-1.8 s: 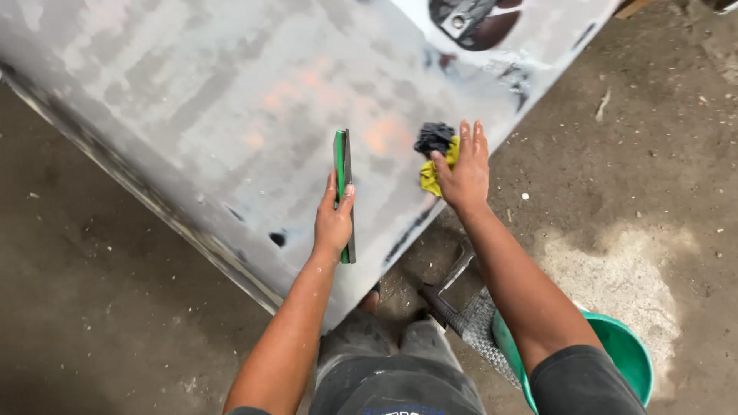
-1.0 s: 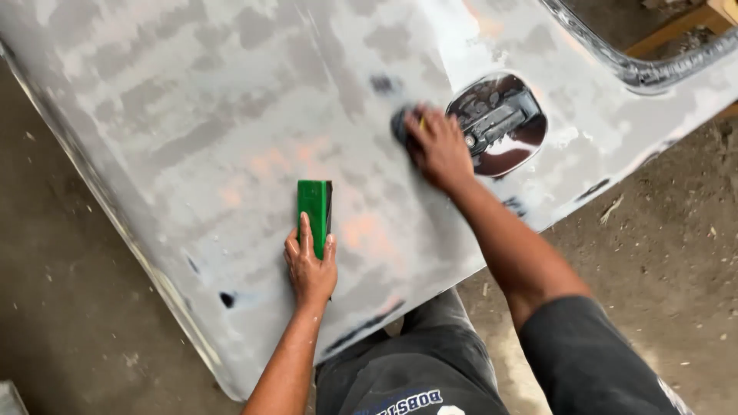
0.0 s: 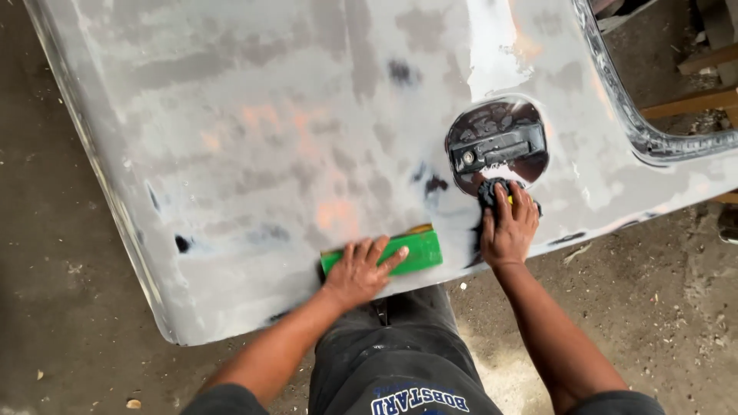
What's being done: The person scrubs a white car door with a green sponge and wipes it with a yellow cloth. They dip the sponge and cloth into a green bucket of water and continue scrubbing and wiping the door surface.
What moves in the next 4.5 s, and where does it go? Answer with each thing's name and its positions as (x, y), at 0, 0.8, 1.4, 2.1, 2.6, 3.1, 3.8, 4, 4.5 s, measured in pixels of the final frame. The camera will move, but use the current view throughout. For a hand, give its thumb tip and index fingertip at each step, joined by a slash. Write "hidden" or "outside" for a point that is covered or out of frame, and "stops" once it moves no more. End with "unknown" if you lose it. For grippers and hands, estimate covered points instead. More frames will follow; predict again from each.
green sanding block: (382, 256) (354, 159) (382, 165) (460, 233) (383, 236) (308, 237) (321, 255) (409, 247) (294, 272)
dark gray and yellow cloth bunch: (504, 198) (506, 206) (505, 192) (513, 174) (511, 174) (518, 169) (517, 165) (517, 165) (450, 180)
left hand: (386, 268)/(401, 238) (375, 173)/(364, 135) (405, 169)/(380, 137) (485, 246)/(468, 213) (408, 237)/(372, 213) (331, 230)/(292, 222) (345, 249)/(306, 240) (422, 256)/(398, 229) (317, 264)/(278, 258)
right hand: (487, 212)/(497, 185) (487, 213)/(500, 188) (498, 217)/(491, 186) (506, 204)/(496, 174) (496, 189)/(507, 158) (502, 188)/(513, 153) (500, 183)/(512, 149) (500, 182)/(511, 149) (442, 194)/(449, 161)

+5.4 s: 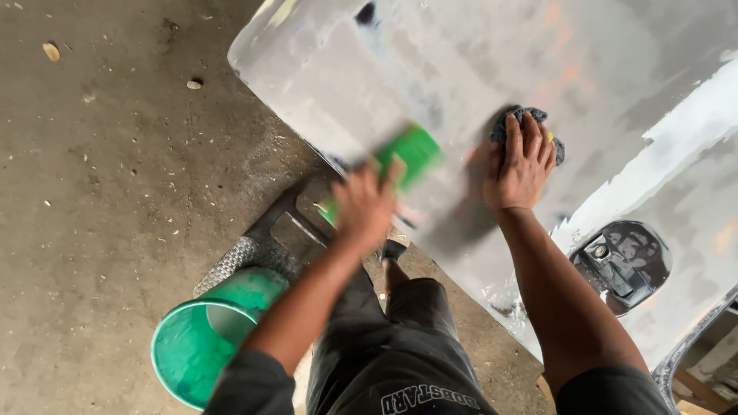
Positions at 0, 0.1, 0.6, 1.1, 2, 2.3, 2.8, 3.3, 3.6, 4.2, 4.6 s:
green sanding block: (381, 176) (316, 114) (381, 185) (421, 231) (325, 95) (423, 238) (395, 174) (356, 113) (386, 185) (377, 169) (388, 163)
dark gray and yellow cloth bunch: (526, 134) (527, 134) (523, 135) (526, 134) (528, 135) (528, 134) (530, 136) (525, 141) (523, 140) (482, 148) (505, 124)
left hand: (397, 174)/(373, 163) (335, 133)/(319, 93) (396, 207)/(397, 167) (432, 255)/(444, 218) (345, 109)/(325, 70) (426, 253)/(438, 214) (415, 202)/(410, 153) (377, 131)/(360, 88) (401, 210)/(404, 168) (398, 188)/(389, 150) (409, 189)/(400, 142)
right hand: (497, 147)/(512, 116) (498, 146)/(513, 116) (495, 151)/(508, 117) (496, 150)/(510, 119) (500, 149)/(513, 118) (497, 148)/(511, 118) (500, 150)/(514, 119) (497, 153)/(511, 123) (496, 151)/(508, 122) (463, 178)/(461, 143) (480, 151)/(496, 110)

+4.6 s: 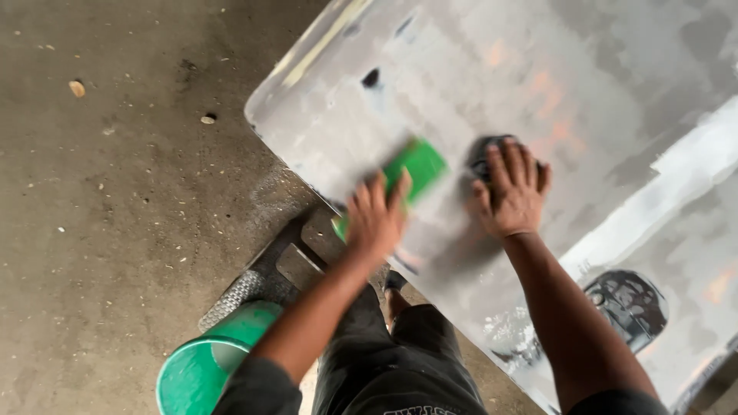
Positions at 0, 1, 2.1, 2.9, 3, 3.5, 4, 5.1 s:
green sanding block: (390, 190) (310, 136) (403, 156) (380, 58) (415, 121) (352, 52) (376, 106) (417, 227)
dark gray and yellow cloth bunch: (502, 160) (503, 159) (547, 164) (552, 165) (551, 166) (551, 163) (548, 162) (554, 166)
left hand: (408, 215)/(402, 172) (340, 154)/(324, 121) (400, 171)/(412, 138) (397, 76)/(380, 30) (421, 149)/(428, 101) (371, 67)/(346, 31) (387, 130)/(384, 85) (421, 257)/(444, 222)
right hand: (477, 184)/(493, 147) (481, 180)/(497, 145) (522, 175)/(549, 151) (530, 177)/(549, 153) (531, 178)/(550, 153) (530, 178)/(551, 151) (525, 177)/(546, 150) (529, 180)/(553, 154)

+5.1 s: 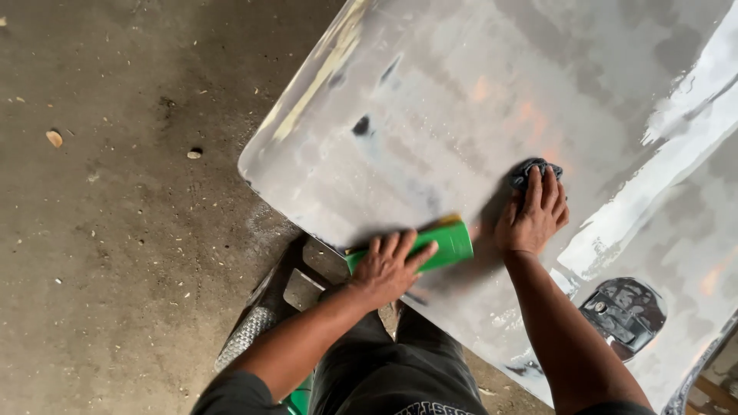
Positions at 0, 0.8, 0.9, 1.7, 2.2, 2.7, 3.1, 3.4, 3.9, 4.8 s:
green sanding block: (409, 250) (393, 251) (354, 179) (279, 167) (363, 283) (257, 193) (259, 181) (257, 185) (268, 172) (289, 154)
dark gray and yellow cloth bunch: (536, 180) (535, 179) (535, 180) (498, 162) (417, 158) (416, 158) (398, 151) (401, 154) (403, 156) (412, 160)
left hand: (416, 278)/(435, 244) (392, 266)/(414, 237) (367, 201)/(365, 162) (299, 178)/(271, 146) (378, 307)/(373, 270) (277, 197)/(244, 169) (282, 190)/(253, 162) (276, 190)/(245, 161) (291, 185)/(267, 150) (311, 158)/(275, 132)
right hand: (514, 195)/(534, 168) (515, 195)/(535, 167) (515, 195)/(535, 169) (472, 178)/(498, 145) (404, 181)/(399, 151) (406, 177)/(407, 146) (387, 174)/(384, 142) (390, 175)/(388, 143) (393, 178)/(391, 148) (406, 183)/(399, 154)

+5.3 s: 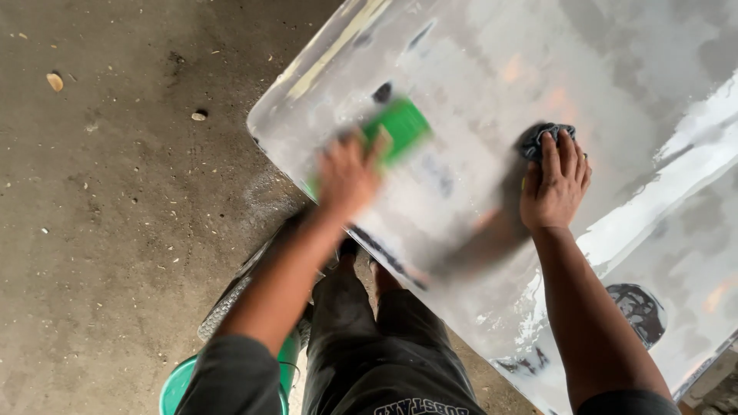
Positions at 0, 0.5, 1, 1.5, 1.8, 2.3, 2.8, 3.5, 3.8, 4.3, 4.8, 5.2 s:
green sanding block: (370, 149) (439, 247) (356, 50) (404, 60) (362, 137) (429, 30) (324, 174) (320, 177) (411, 69) (318, 178) (460, 32) (342, 199)
dark gray and yellow cloth bunch: (549, 145) (548, 156) (554, 163) (552, 170) (559, 171) (559, 174) (560, 176) (510, 109) (507, 109) (509, 110) (518, 113) (528, 121)
left hand: (379, 172)/(381, 132) (444, 275)/(463, 241) (375, 67)/(353, 24) (413, 90)/(415, 39) (365, 171)/(382, 129) (435, 72)/(456, 22) (328, 203)/(345, 168) (325, 208)/(340, 171) (419, 103)/(436, 55) (324, 206)/(337, 170) (467, 68)/(485, 15) (349, 225)/(367, 190)
right hand: (534, 164)/(547, 135) (529, 174)/(543, 145) (533, 180)/(550, 153) (531, 185)/(548, 159) (536, 187)/(552, 161) (537, 189)/(554, 164) (538, 191)/(556, 166) (480, 131)/(501, 98) (478, 132)/(498, 98) (480, 133)/(499, 99) (485, 129)/(509, 98) (493, 135)/(517, 108)

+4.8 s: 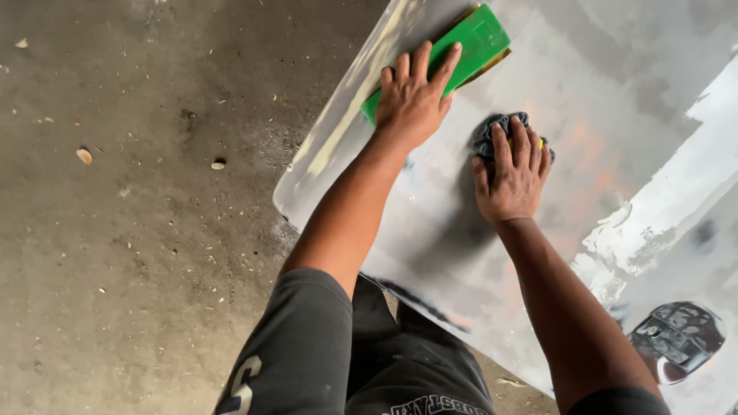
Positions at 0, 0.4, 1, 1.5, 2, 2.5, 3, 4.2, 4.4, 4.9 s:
green sanding block: (436, 66) (344, 246) (363, 204) (292, 207) (425, 98) (325, 252) (421, 114) (407, 150) (394, 235) (438, 325)
dark gray and yellow cloth bunch: (510, 138) (522, 144) (521, 138) (360, 207) (528, 129) (527, 126) (526, 127) (544, 181) (530, 207) (557, 289)
left hand: (450, 99)/(458, 47) (355, 269)/(367, 234) (369, 235)/(384, 195) (312, 225)/(283, 194) (435, 126)/(443, 78) (335, 279)/(350, 244) (429, 145)/(442, 98) (423, 177)/(419, 135) (410, 255)/(416, 221) (462, 342)/(449, 309)
right hand: (477, 159)/(498, 124) (487, 162)/(509, 130) (491, 154)/(510, 120) (346, 237)/(331, 213) (499, 152)/(521, 120) (499, 151)/(518, 118) (499, 150)/(518, 118) (525, 201)/(544, 173) (510, 227)/(523, 198) (548, 311)/(550, 288)

